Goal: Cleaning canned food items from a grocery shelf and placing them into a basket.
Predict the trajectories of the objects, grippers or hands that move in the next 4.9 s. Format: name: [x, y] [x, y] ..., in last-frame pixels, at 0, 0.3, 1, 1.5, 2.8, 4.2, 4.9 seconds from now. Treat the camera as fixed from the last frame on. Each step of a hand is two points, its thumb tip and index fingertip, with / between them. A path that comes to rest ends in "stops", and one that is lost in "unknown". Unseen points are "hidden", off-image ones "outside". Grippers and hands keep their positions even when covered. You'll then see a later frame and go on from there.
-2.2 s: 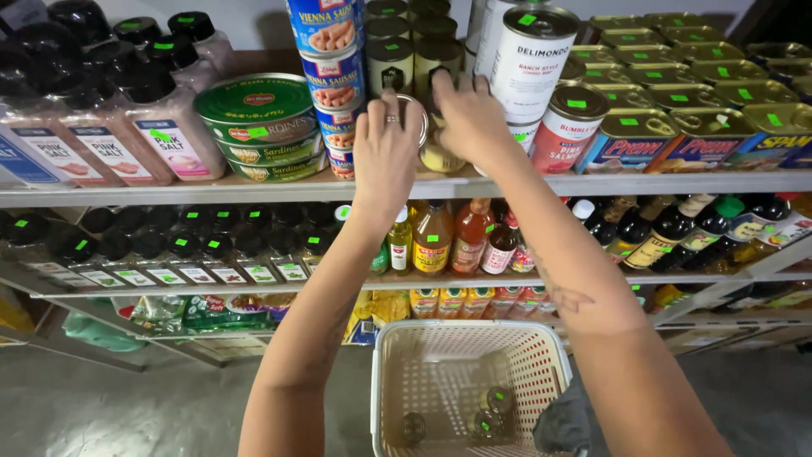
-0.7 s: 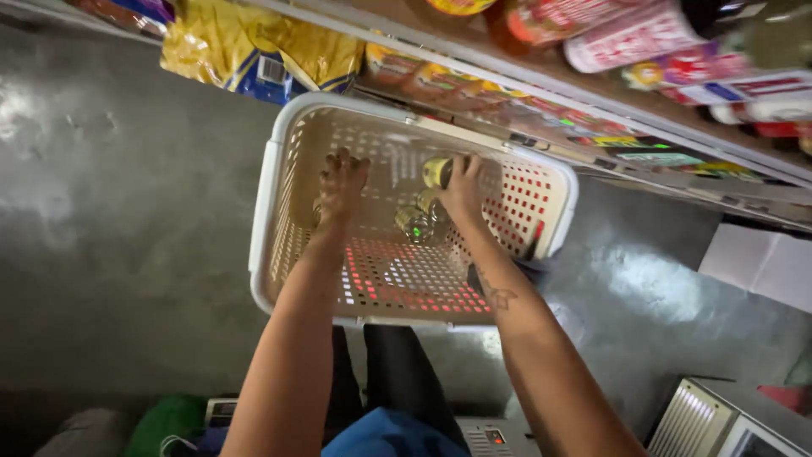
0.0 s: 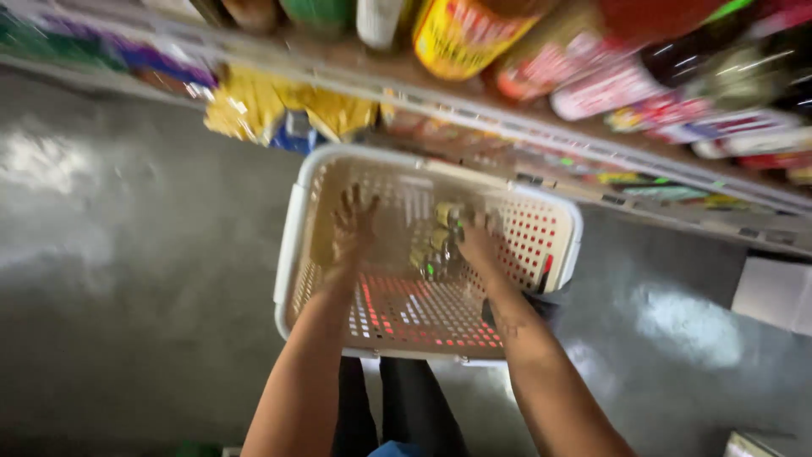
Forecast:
cream-labeled tin can: hidden hidden hidden hidden hidden [399, 217] [388, 236]
cream-labeled tin can: hidden hidden hidden hidden hidden [468, 234] [440, 208]
left hand: [369, 228]/[375, 191] [451, 225]/[446, 212] unknown
right hand: [455, 233]/[459, 212] [447, 231]/[442, 229] outside unknown

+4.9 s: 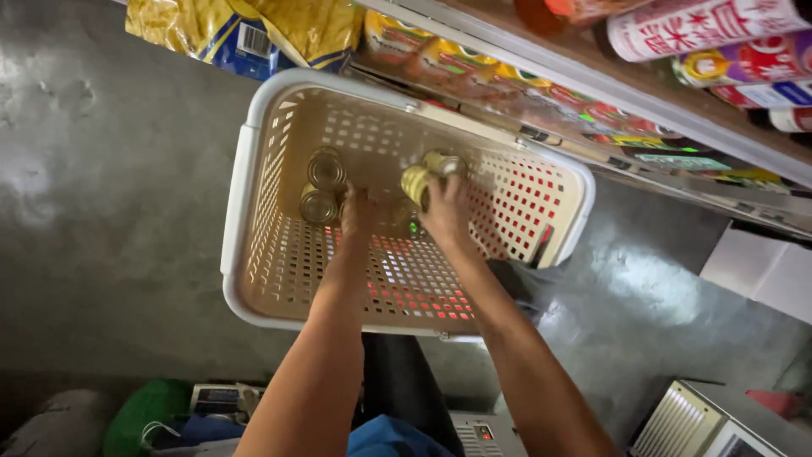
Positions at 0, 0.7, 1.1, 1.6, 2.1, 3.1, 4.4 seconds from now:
left hand: [370, 198]/[362, 189] [398, 234]/[390, 233] unknown
right hand: [422, 210]/[430, 179] [436, 197]/[412, 177] unknown

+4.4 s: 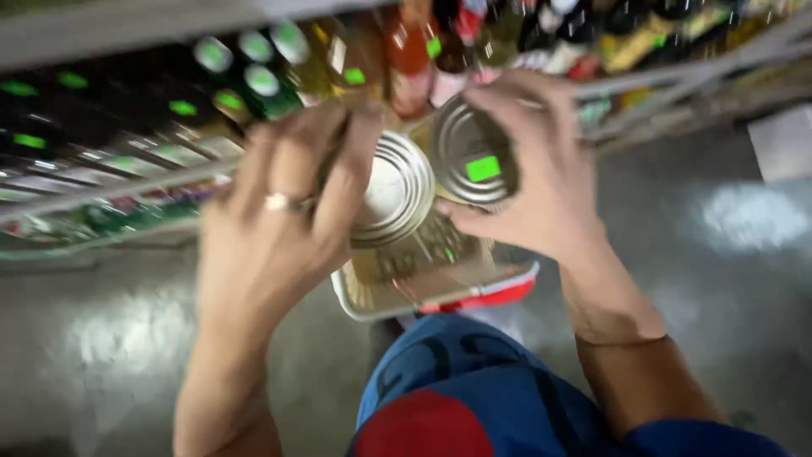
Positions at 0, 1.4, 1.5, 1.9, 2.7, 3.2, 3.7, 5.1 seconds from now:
cream-labeled tin can: [382, 188] [476, 240] [477, 242] hidden hidden hidden hidden [487, 295]
cream-labeled tin can: [477, 150] [477, 205] [481, 210] hidden hidden hidden hidden [491, 204]
left hand: [325, 143]/[362, 96] [479, 245]/[473, 224] [479, 249]/[471, 226] [475, 230]/[476, 230] outside outside outside outside
right hand: [447, 193]/[477, 90] [487, 221]/[485, 190] [489, 225]/[488, 193] [480, 208]/[475, 179] outside outside outside outside

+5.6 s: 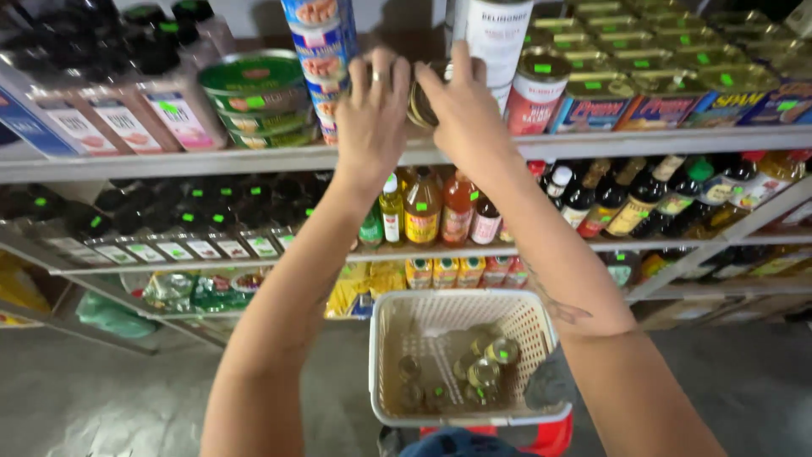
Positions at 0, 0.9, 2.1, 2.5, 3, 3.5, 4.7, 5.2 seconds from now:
gray cleaning cloth: [548, 381] [548, 381] [548, 381] [552, 357] [555, 324] [433, 170] [387, 81] [387, 71]
cream-labeled tin can: [379, 91] [476, 335] [488, 348] [490, 343] [482, 361] stops
cream-labeled tin can: [431, 96] [506, 345] [516, 338] [512, 347] stops
left hand: [378, 100]/[390, 61] [489, 352]/[478, 321] [510, 372]/[497, 329] [509, 366]/[493, 321] [529, 366]/[508, 319] [406, 176]/[402, 166] [406, 106]/[402, 110] [401, 106]/[397, 109]
right hand: [453, 123]/[420, 64] [514, 354]/[514, 317] [524, 343]/[519, 315] [556, 345]/[569, 319] [560, 336]/[568, 323] [460, 164]/[470, 152] [404, 99]/[404, 96] [402, 90]/[396, 83]

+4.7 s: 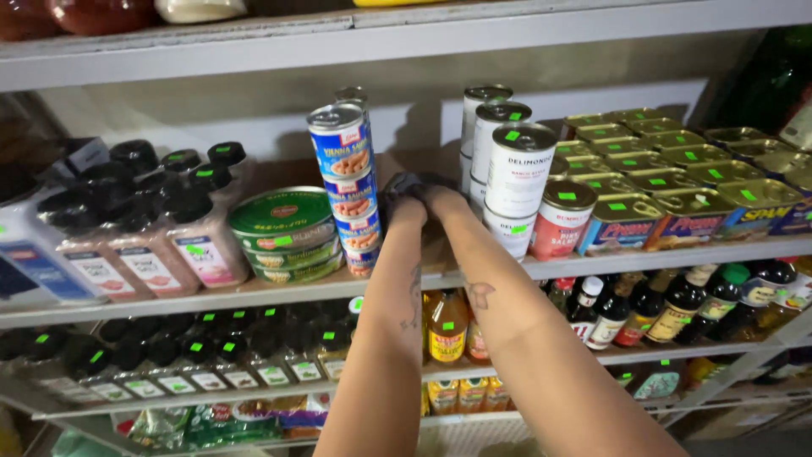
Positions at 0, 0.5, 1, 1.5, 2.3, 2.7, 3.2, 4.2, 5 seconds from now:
gray cleaning cloth: [411, 188] [405, 176] [419, 192] [422, 232] [405, 202] [402, 187] [422, 223] [426, 214] outside
left hand: [424, 206]/[419, 209] [417, 204]/[413, 207] [423, 213]/[420, 216] [409, 246]/[406, 228] [410, 226]/[408, 229] [413, 212]/[411, 218] [408, 229]/[413, 234] [405, 209]/[408, 209] outside
right hand: [426, 202]/[425, 199] [417, 190]/[411, 185] [434, 224]/[429, 221] [438, 231]/[438, 231] [434, 225]/[431, 224] [420, 204]/[421, 205] [438, 243]/[438, 235] [443, 217]/[441, 205] outside

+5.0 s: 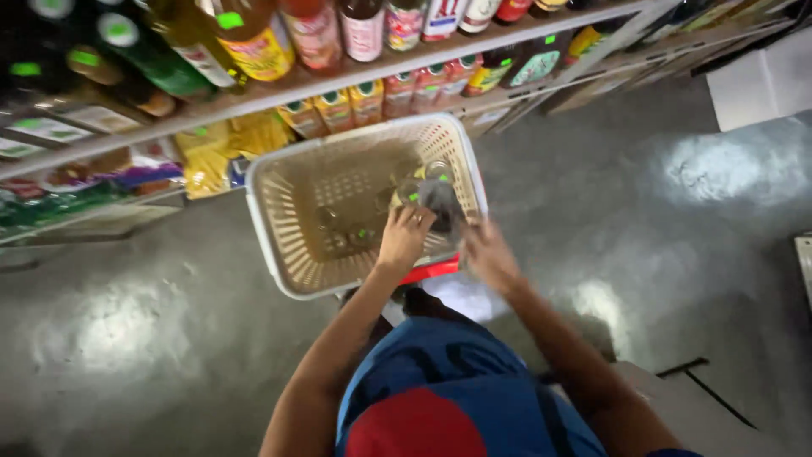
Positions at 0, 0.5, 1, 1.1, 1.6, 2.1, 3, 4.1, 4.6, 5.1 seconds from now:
gray cleaning cloth: [443, 207] [463, 240] [459, 227] [457, 226] [458, 209] [406, 149] [323, 106] [322, 103] [326, 141] [302, 126]
cream-labeled tin can: [407, 196] [407, 196] [407, 196] [407, 196] [411, 186] [401, 168] [287, 98] [297, 114] [270, 79] [269, 84]
left hand: [431, 222]/[435, 218] [444, 377]/[438, 386] outside/[482, 425] [488, 346]/[477, 313] [419, 211]/[392, 166] [416, 193]/[395, 152] [258, 57]/[258, 42] [348, 145]/[270, 73] [245, 68]/[243, 24] [266, 63]/[268, 43]
right hand: [466, 245]/[459, 220] [499, 207]/[492, 198] [439, 232]/[433, 222] [451, 234]/[446, 205] [486, 199]/[478, 190] [393, 175]/[384, 145] [330, 59]/[314, 18] [271, 29]/[263, 16] outside outside

